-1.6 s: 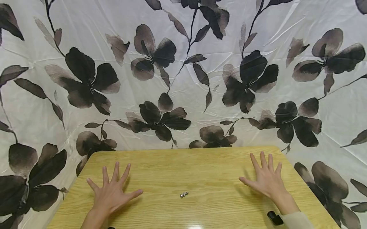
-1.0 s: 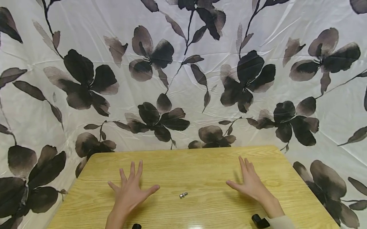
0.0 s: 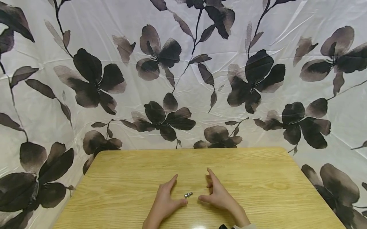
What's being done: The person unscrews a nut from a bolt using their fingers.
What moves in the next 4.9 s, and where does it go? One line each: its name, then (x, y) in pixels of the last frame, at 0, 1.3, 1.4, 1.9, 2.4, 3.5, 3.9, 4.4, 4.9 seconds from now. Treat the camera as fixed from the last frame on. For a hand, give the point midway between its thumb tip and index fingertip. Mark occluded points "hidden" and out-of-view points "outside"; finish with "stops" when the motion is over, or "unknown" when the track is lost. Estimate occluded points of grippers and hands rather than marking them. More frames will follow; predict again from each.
left hand: (177, 186) (182, 197) (182, 195) (184, 194) stops
right hand: (197, 180) (184, 198) (184, 196) (186, 195) (187, 191) stops

